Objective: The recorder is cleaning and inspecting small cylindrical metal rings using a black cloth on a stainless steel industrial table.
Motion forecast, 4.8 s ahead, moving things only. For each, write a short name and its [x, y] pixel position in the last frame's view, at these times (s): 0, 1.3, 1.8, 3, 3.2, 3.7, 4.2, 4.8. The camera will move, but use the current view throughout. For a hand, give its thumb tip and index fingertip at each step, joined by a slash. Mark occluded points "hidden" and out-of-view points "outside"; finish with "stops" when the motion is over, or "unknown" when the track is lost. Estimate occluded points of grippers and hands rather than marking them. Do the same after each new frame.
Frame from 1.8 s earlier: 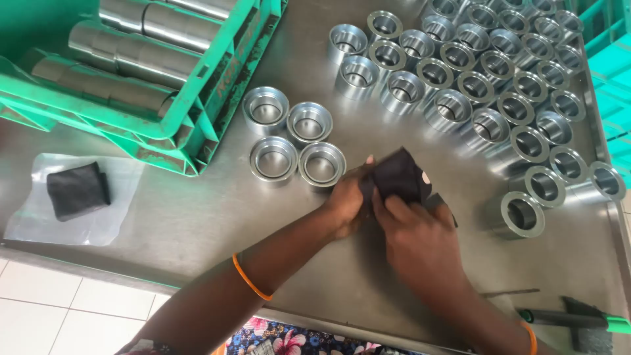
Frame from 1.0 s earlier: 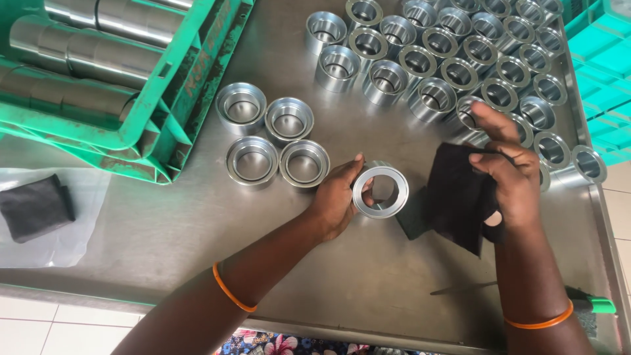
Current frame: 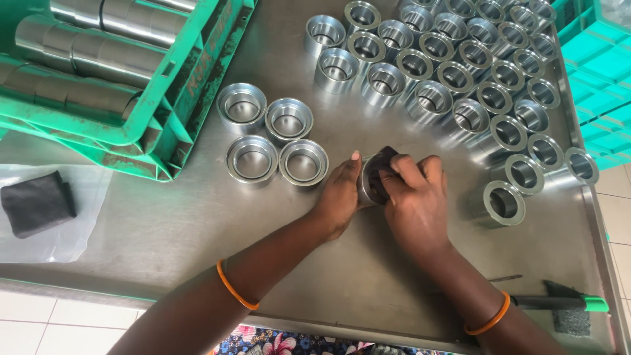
black cloth: [381, 170] [359, 288] [359, 288] [359, 288] [359, 288] [359, 288] [409, 228] [386, 183]
shiny metal ring: [373, 181] [372, 175] [343, 140] [334, 135] stops
shiny metal ring: [502, 203] hidden hidden [432, 190] [431, 189] [404, 181] [395, 175] [389, 186]
left hand: [354, 153]/[376, 164] [365, 150]/[367, 173] [361, 167]/[353, 151] [430, 224]/[430, 194] [429, 225]/[430, 196] [418, 215]/[408, 186] [404, 213]/[397, 170] [396, 213]/[403, 184]
right hand: [392, 192]/[379, 173] [435, 196]/[435, 197] [447, 178]/[445, 150] [416, 185]/[417, 156] [424, 184]/[426, 149] [408, 198]/[394, 207] [443, 230]/[429, 218] [424, 193]/[406, 194]

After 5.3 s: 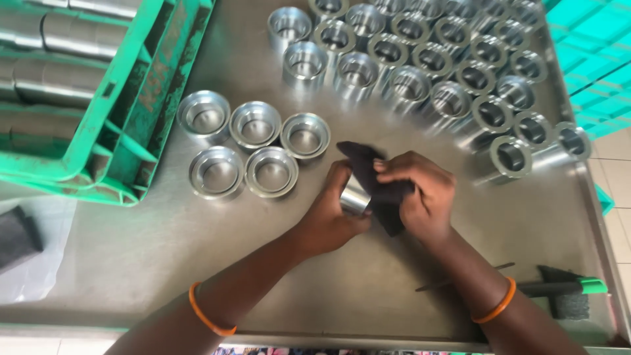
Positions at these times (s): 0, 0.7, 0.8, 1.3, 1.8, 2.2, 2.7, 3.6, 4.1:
black cloth: [380, 185] [427, 139] [434, 138] [422, 153] [403, 161] [402, 157] [410, 153] [370, 198] [364, 203]
shiny metal ring: [356, 193] [348, 176] [343, 175] [344, 186] [334, 175] [320, 168] [340, 186] [353, 207] [353, 208]
left hand: [366, 215]/[364, 163] [352, 207]/[357, 169] [347, 198]/[348, 167] [326, 208]/[349, 181] [312, 195]/[336, 168] [269, 133]/[330, 170] [295, 143]/[345, 186] [339, 164]/[370, 197] [344, 171]/[365, 210]
right hand: [397, 185]/[383, 181] [452, 140]/[452, 131] [460, 135]/[461, 127] [433, 151]/[440, 136] [418, 150]/[415, 134] [420, 149]/[417, 140] [427, 150]/[421, 142] [363, 196]/[354, 180] [353, 193]/[358, 190]

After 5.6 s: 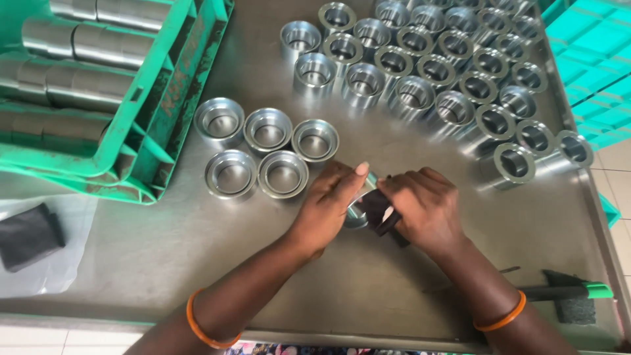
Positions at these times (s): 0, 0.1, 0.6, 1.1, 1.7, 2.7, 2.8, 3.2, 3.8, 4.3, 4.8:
black cloth: [381, 211] [393, 195] [397, 197] [377, 236] [393, 210] [384, 192] [377, 186] [404, 202] [409, 192] [410, 187] [401, 203]
shiny metal ring: [359, 200] [366, 192] [377, 189] [378, 186] [367, 190] [396, 210] [395, 211] [422, 194] [412, 198] [409, 198] [422, 197]
left hand: [360, 171]/[357, 185] [360, 164]/[361, 185] [365, 170]/[372, 188] [361, 173]/[369, 195] [350, 162]/[367, 183] [396, 220]/[392, 212] [396, 219]/[395, 207] [399, 234]/[401, 207] [405, 229]/[409, 214] [403, 230]/[408, 209] [404, 238]/[408, 209]
right hand: [381, 202]/[383, 184] [377, 193]/[389, 176] [399, 180]/[397, 166] [375, 206]/[371, 195] [382, 195]/[378, 168] [417, 192]/[398, 159] [371, 211]/[374, 178] [396, 196]/[394, 181] [403, 185]/[406, 160] [402, 189]/[406, 160] [390, 198]/[389, 170]

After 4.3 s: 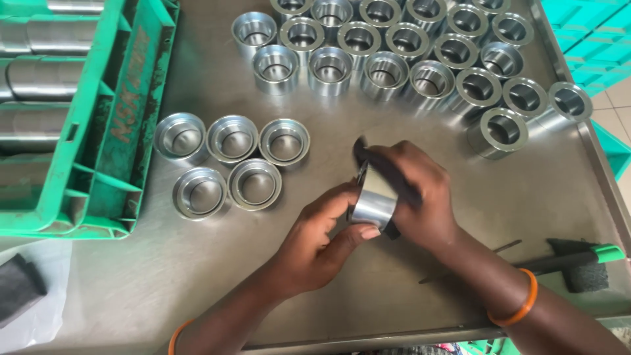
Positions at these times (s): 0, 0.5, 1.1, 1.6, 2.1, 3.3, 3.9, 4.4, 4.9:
black cloth: [386, 176] [381, 193] [380, 177] [389, 188] [341, 217] [372, 322] stops
shiny metal ring: [373, 197] [384, 194] [372, 199] [358, 180] [320, 183] [314, 190] [275, 177] stops
shiny metal ring: [501, 132] [501, 132] [501, 132] [501, 132] [501, 132] [470, 118] [375, 182] [372, 189] [372, 189]
left hand: [375, 230]/[380, 205] [378, 238]/[377, 206] [378, 229]/[376, 207] [339, 187]/[354, 169] [265, 156]/[331, 151] [337, 203]/[338, 144] [341, 188]/[356, 183] [378, 227]/[373, 203] [384, 232]/[368, 187]
right hand: [375, 182]/[371, 151] [364, 193]/[358, 162] [363, 187]/[365, 149] [364, 179]/[361, 162] [337, 238]/[321, 208] [443, 122]/[461, 108] [384, 173]/[370, 144] [375, 177]/[365, 148] [363, 189]/[353, 196]

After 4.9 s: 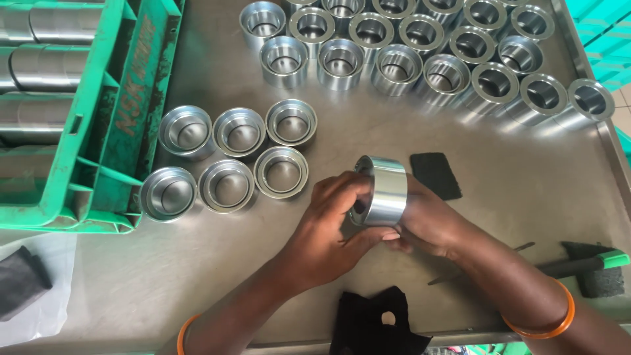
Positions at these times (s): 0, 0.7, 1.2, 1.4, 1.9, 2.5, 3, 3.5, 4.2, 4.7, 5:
shiny metal ring: [380, 191] [367, 213] [387, 236] [393, 235] [392, 233] [381, 222] [369, 210] [367, 180] [377, 189] [381, 190] [357, 179]
dark green scouring pad: [435, 176] [389, 173] [384, 187] [382, 194] [375, 213] hidden hidden [434, 164] stops
black marker with green end: [582, 266] [582, 266] [536, 278] [532, 260] [536, 260] [553, 246] stops
left hand: [390, 236]/[375, 189] [389, 250]/[382, 198] [387, 264]/[398, 227] [395, 255]/[400, 222] [389, 258]/[398, 219] [385, 260]/[400, 232] [383, 245]/[374, 186] [369, 225]/[367, 197] [378, 233]/[372, 204] [384, 235]/[376, 206] [339, 180]/[355, 174]
right hand: [369, 190]/[357, 197] [380, 170]/[387, 150] [354, 193]/[335, 175] [351, 203]/[334, 183] [363, 169]/[340, 166] [310, 220]/[319, 180] [401, 145]/[402, 127] [371, 186]/[356, 157] [364, 196]/[359, 164] [366, 193]/[359, 163] [370, 183]/[361, 143]

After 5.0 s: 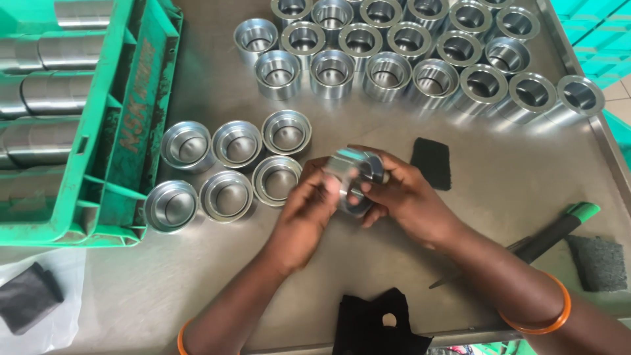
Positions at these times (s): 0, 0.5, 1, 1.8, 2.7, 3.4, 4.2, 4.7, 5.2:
shiny metal ring: [354, 180] [361, 187] [336, 173] [328, 231] [265, 246] stops
shiny metal ring: [434, 80] [434, 80] [434, 80] [434, 80] [390, 142] [370, 194] [368, 194] [369, 198] [370, 190]
left hand: [336, 182]/[352, 175] [339, 183]/[357, 176] [285, 155]/[336, 148] [343, 232]/[322, 147] [352, 198]/[325, 145] [376, 236]/[373, 209] [373, 236]/[366, 216] [377, 239]/[369, 213] [375, 229]/[370, 205]
right hand: [368, 184]/[357, 145] [368, 170]/[355, 159] [348, 213]/[347, 147] [370, 189]/[365, 191] [399, 152]/[395, 139] [364, 189]/[356, 156] [364, 198]/[346, 169] [360, 195]/[355, 157] [362, 195]/[349, 165]

